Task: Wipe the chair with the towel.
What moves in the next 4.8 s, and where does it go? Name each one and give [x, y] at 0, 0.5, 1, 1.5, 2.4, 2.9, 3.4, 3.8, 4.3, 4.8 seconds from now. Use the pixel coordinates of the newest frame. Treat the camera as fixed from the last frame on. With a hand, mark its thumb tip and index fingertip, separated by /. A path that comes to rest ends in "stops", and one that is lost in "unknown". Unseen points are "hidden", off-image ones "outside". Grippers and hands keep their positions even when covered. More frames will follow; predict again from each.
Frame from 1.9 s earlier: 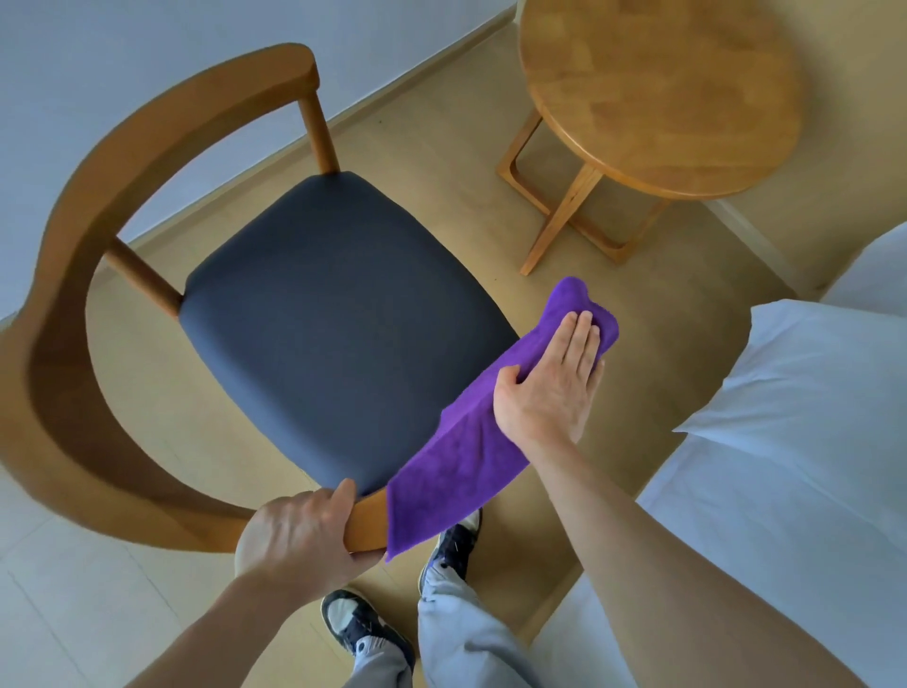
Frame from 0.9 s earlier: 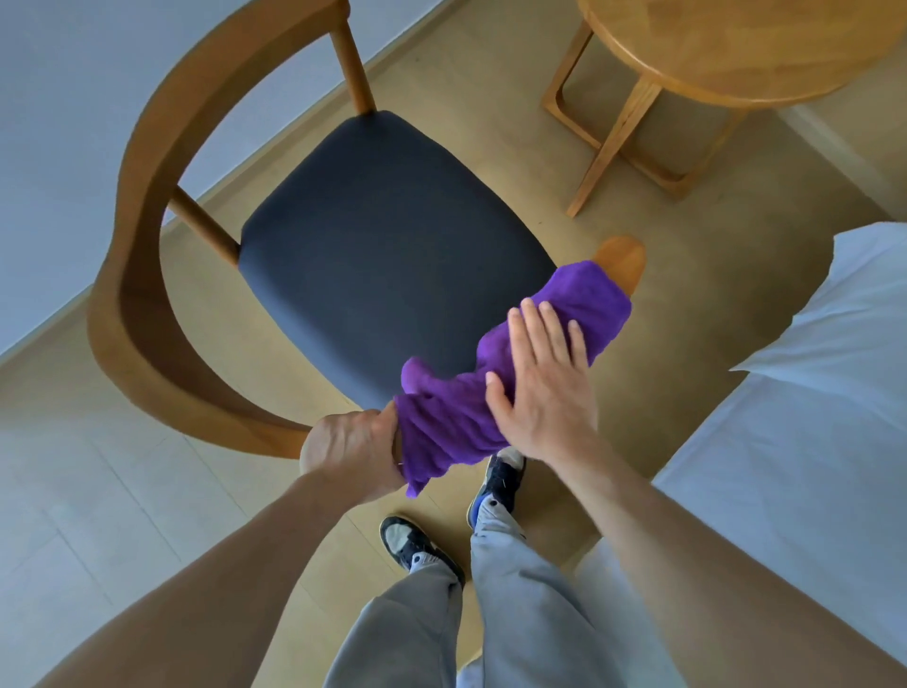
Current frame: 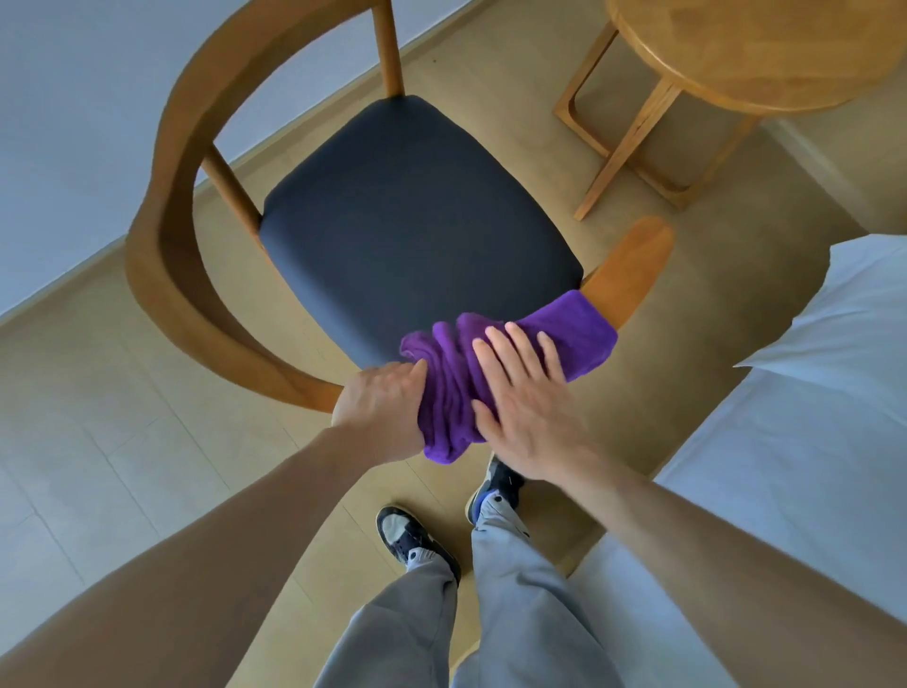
purple towel: [496, 369] [430, 382] [364, 387] [190, 299] [185, 254] [188, 210] [159, 278] [174, 240] [161, 258] [194, 170]
left hand: [420, 413]/[417, 393] [361, 427]/[350, 410] [281, 415]/[268, 383] [151, 281]/[100, 292] [179, 246]/[166, 223] [180, 193]/[179, 175] [177, 295]/[175, 283] [146, 213]/[162, 216] [157, 265]/[166, 250] [187, 157]/[168, 121]
right hand: [480, 398]/[487, 343] [379, 423]/[415, 377] [320, 410]/[355, 393] [217, 369]/[206, 322] [209, 291]/[188, 265] [164, 291]/[200, 257] [173, 289]/[191, 274] [166, 290]/[191, 257] [175, 295]/[181, 263] [193, 65]/[214, 24]

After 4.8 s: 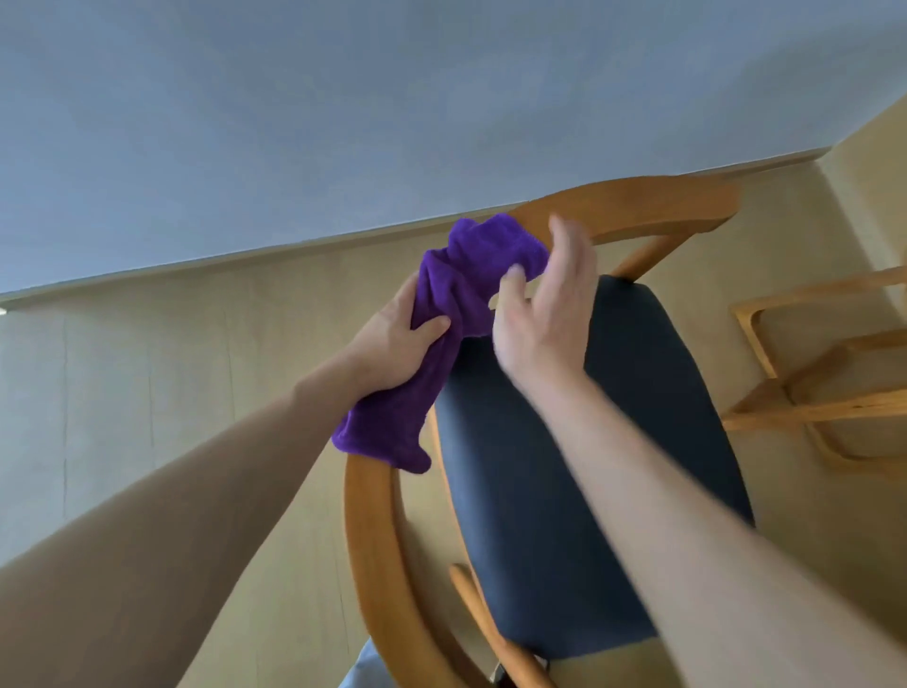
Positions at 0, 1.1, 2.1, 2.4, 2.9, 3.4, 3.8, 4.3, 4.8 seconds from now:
purple towel: [439, 326] [563, 231] [583, 245] [637, 223] [596, 242] [630, 222] [587, 286] [516, 389] [558, 346]
left hand: [443, 316]/[439, 267] [585, 230]/[590, 201] [485, 249]/[471, 243] [487, 240]/[473, 233] [498, 249]/[489, 212] [493, 242]/[479, 213] [505, 255]/[492, 218] [514, 289]/[528, 226] [514, 287]/[538, 228]
right hand: [524, 268]/[558, 225] [612, 204]/[634, 171] [509, 214]/[510, 230] [611, 186]/[621, 196] [501, 229]/[500, 225] [649, 196]/[649, 188] [597, 329]/[583, 336] [479, 424]/[477, 377] [542, 326]/[558, 286]

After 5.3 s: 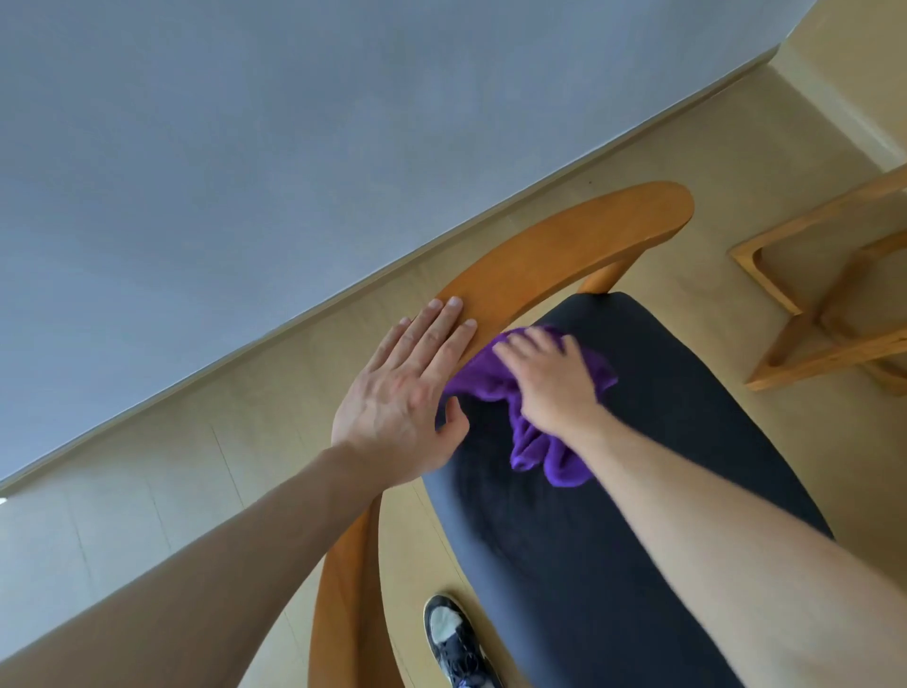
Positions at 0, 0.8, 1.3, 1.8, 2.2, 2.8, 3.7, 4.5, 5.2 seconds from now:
purple towel: [536, 397] [574, 385] [581, 411] [646, 400] [627, 364] [687, 401] [706, 421] [742, 498] [705, 547]
left hand: [456, 393]/[463, 316] [457, 397]/[465, 317] [549, 448]/[556, 354] [546, 471]/[546, 362] [544, 470]/[534, 354] [548, 471]/[567, 363] [543, 475]/[569, 367] [605, 500]/[676, 431] [607, 496]/[678, 448]
right hand: [525, 391]/[503, 348] [587, 384]/[572, 334] [588, 447]/[570, 390] [659, 424]/[649, 394] [607, 322]/[622, 300] [681, 373]/[709, 371] [644, 396]/[672, 384] [684, 471]/[730, 464] [643, 546]/[684, 517]

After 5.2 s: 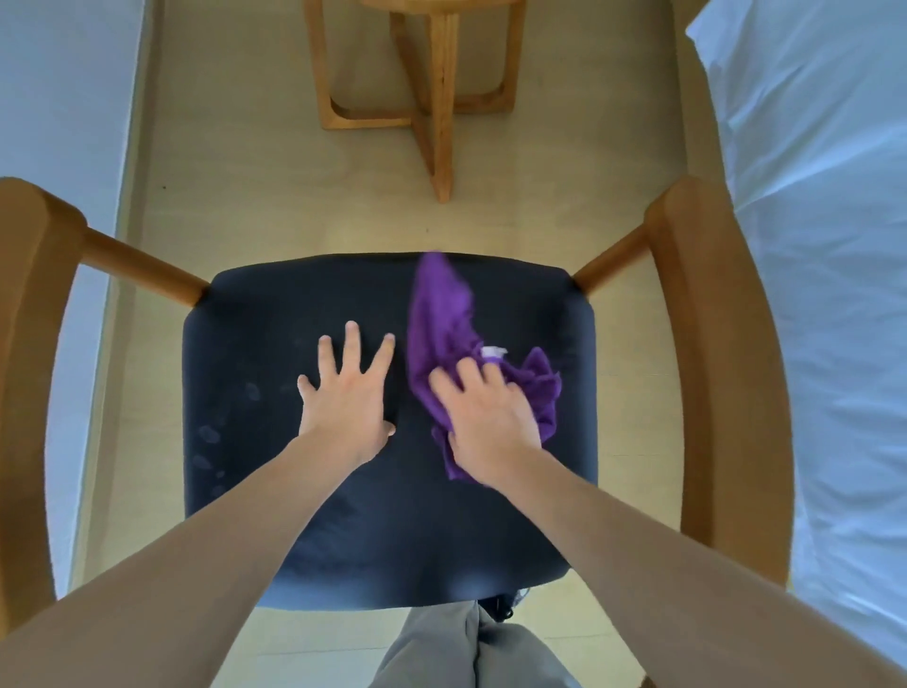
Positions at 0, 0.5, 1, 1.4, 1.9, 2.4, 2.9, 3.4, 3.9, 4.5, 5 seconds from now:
purple towel: [471, 372] [553, 392] [532, 387] [511, 440] [469, 431] [372, 381] [339, 386] [363, 347] [383, 332] [557, 368] [489, 358]
left hand: [391, 423]/[385, 334] [402, 495]/[404, 378] [407, 492]/[406, 377] [402, 494]/[407, 378] [389, 487]/[399, 384] [300, 417]/[324, 341] [306, 404]/[316, 329] [306, 401]/[307, 302] [305, 406]/[296, 307] [397, 414]/[453, 318] [415, 430]/[477, 348]
right hand: [443, 423]/[439, 372] [501, 440]/[533, 371] [486, 425]/[522, 350] [509, 485]/[529, 413] [450, 477]/[479, 398] [335, 447]/[330, 364] [299, 412]/[322, 342] [304, 399]/[323, 333] [325, 379]/[356, 317] [564, 390]/[586, 378] [487, 389]/[496, 329]

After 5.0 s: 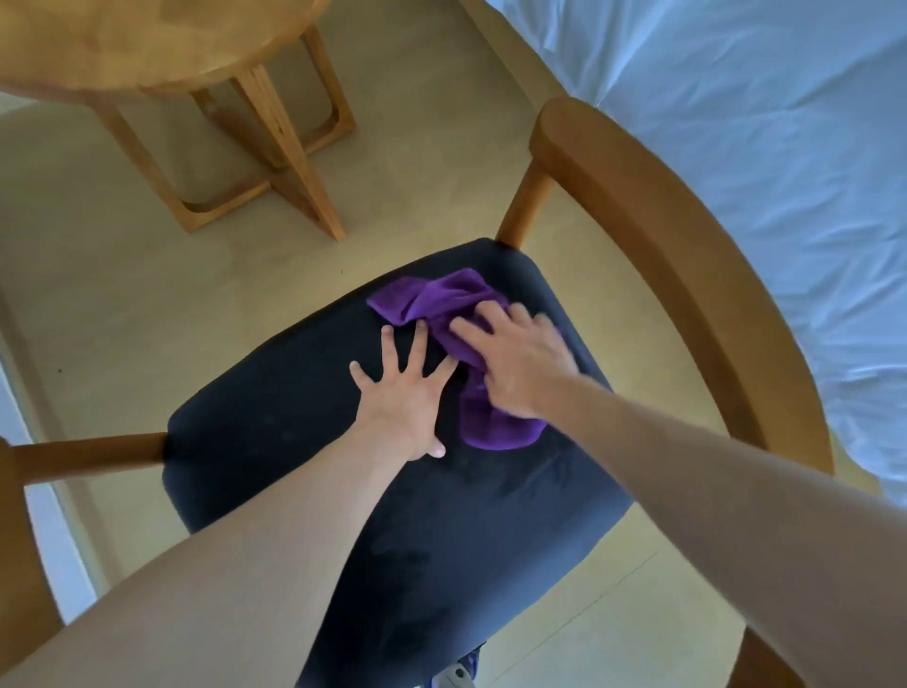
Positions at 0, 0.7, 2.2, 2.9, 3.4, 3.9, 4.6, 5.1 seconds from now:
purple towel: [468, 348] [531, 315] [486, 454] [568, 522] [577, 534] [499, 551] [459, 549] [392, 522]
left hand: [439, 449]/[451, 345] [438, 450]/[457, 337] [444, 448]/[467, 339] [427, 454]/[513, 426] [412, 481]/[508, 426] [414, 494]/[507, 431] [379, 509]/[451, 428] [283, 511]/[339, 401]
right hand: [482, 375]/[459, 320] [527, 355]/[517, 311] [438, 507]/[467, 436] [531, 550]/[579, 484] [484, 556]/[554, 506] [400, 546]/[477, 494] [398, 559]/[444, 491] [327, 525]/[341, 478]

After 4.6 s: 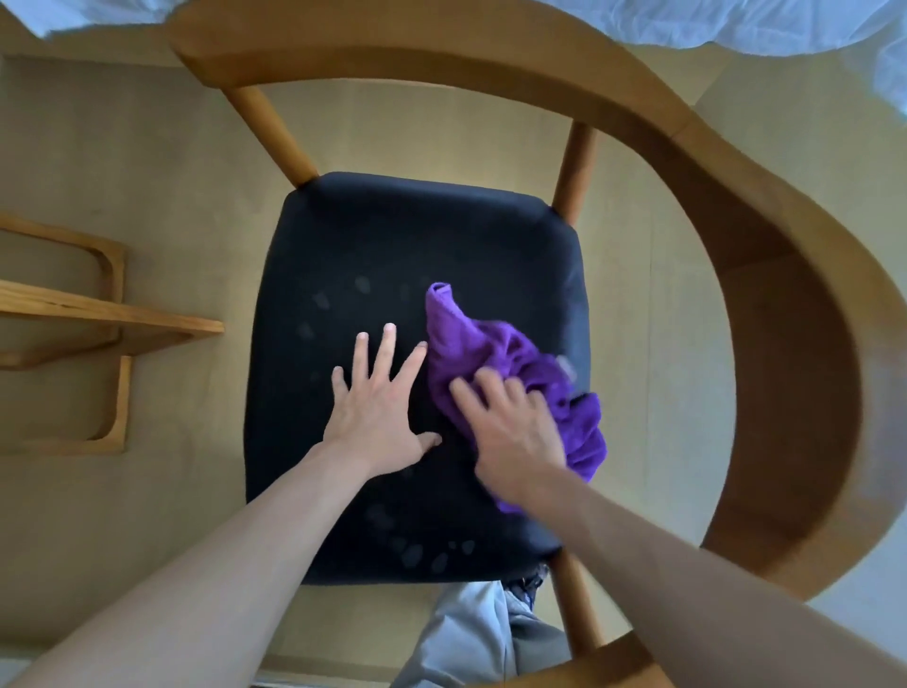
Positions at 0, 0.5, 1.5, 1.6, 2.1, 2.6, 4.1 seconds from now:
purple towel: [510, 394] [454, 431] [440, 448] [441, 455] [441, 446] [382, 433] [357, 364]
left hand: [439, 435]/[418, 337] [386, 508]/[333, 410] [380, 496]/[327, 401] [382, 490]/[327, 399] [364, 452]/[362, 456] [333, 399]/[343, 373] [371, 446]/[322, 352]
right hand: [484, 445]/[460, 376] [420, 481]/[394, 448] [396, 525]/[371, 467] [404, 537]/[369, 481] [381, 534]/[376, 470] [363, 427]/[391, 407] [351, 446]/[326, 346]

